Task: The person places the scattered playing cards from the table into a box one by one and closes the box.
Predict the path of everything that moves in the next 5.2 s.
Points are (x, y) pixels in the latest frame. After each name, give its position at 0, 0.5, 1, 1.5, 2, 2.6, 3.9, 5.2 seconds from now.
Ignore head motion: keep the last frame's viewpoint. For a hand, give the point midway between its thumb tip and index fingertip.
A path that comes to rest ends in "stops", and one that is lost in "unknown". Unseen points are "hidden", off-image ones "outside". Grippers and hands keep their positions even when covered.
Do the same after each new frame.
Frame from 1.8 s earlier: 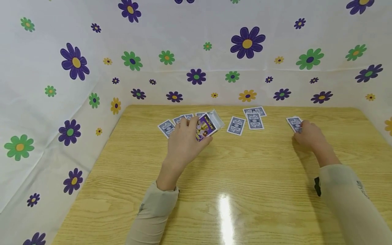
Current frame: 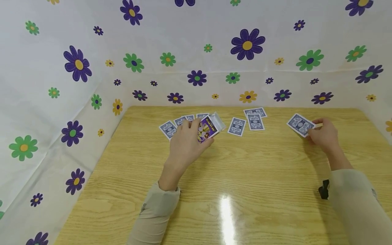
purple playing card box: (206, 129) (209, 129) (219, 125) (224, 127) (227, 128) stops
blue-backed playing card: (301, 125) (292, 115) (278, 110) (273, 104) (258, 113) (255, 117) (245, 120) hidden
left hand: (200, 130) (202, 131) (211, 126) (216, 127) (220, 128) stops
right hand: (298, 126) (290, 116) (276, 112) (273, 106) (262, 111) (258, 114) (250, 115) (239, 119)

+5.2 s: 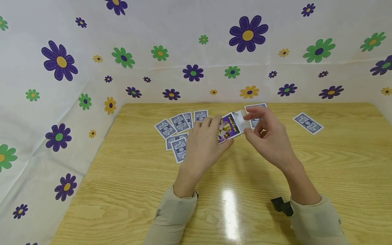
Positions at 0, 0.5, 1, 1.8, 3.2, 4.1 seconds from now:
blue-backed playing card: (308, 123) (308, 123) (308, 123) (305, 128) (304, 136) (302, 132)
right hand: (237, 120) (243, 117) (279, 114) (290, 138) (296, 143) (296, 133)

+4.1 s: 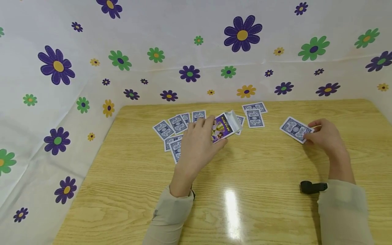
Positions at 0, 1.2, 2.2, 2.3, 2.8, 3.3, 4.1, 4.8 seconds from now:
purple playing card box: (220, 127) (220, 127) (221, 128) (221, 128) (222, 129) (226, 132) stops
blue-backed playing card: (297, 130) (292, 123) (290, 114) (288, 113) (280, 109) (268, 117) (256, 127) (253, 128)
left hand: (213, 128) (213, 128) (213, 128) (214, 128) (214, 129) (219, 133) (220, 135) (221, 135)
right hand: (294, 131) (291, 122) (292, 109) (290, 109) (281, 108) (270, 115) (257, 123) (253, 124)

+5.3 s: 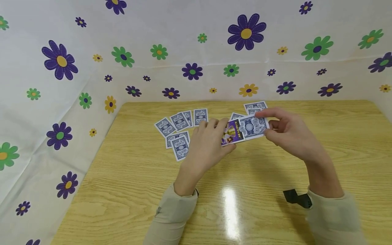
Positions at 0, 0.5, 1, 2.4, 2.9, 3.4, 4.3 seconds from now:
purple playing card box: (229, 133) (230, 133) (231, 132) (223, 126) (216, 127) (205, 124) (204, 123)
blue-backed playing card: (237, 117) (237, 117) (237, 117) (237, 117) (237, 117) (225, 130) (221, 137)
left hand: (224, 133) (225, 133) (224, 132) (215, 128) (208, 127) (197, 125) (198, 125)
right hand: (251, 124) (245, 125) (242, 123) (244, 119) (233, 121) (227, 123) (224, 128)

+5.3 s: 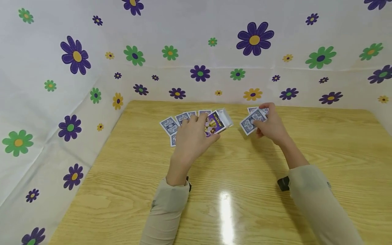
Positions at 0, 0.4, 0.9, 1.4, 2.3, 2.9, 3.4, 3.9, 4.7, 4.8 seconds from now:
purple playing card box: (213, 124) (214, 125) (221, 128) (227, 132) (231, 134) (230, 134) stops
blue-backed playing card: (253, 121) (266, 120) (273, 119) (268, 118) (260, 120) (256, 124) (248, 125) (247, 123) (245, 125) (245, 125)
left hand: (206, 125) (207, 126) (213, 129) (220, 132) (224, 135) (223, 135) stops
right hand: (247, 115) (260, 115) (266, 116) (261, 116) (254, 119) (249, 121) (245, 121) (246, 119) (242, 124) (241, 124)

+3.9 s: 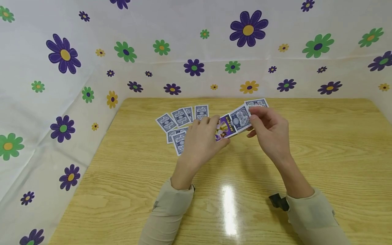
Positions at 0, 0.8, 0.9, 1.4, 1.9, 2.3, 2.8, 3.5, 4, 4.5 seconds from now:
purple playing card box: (223, 127) (223, 128) (223, 128) (223, 127) (223, 127) (223, 127) (221, 127) (216, 123) stops
left hand: (216, 128) (216, 129) (216, 129) (216, 128) (215, 128) (216, 128) (214, 127) (208, 125) stops
right hand: (241, 114) (237, 119) (236, 120) (232, 122) (229, 125) (230, 126) (235, 123) (250, 115) (247, 120) (247, 119)

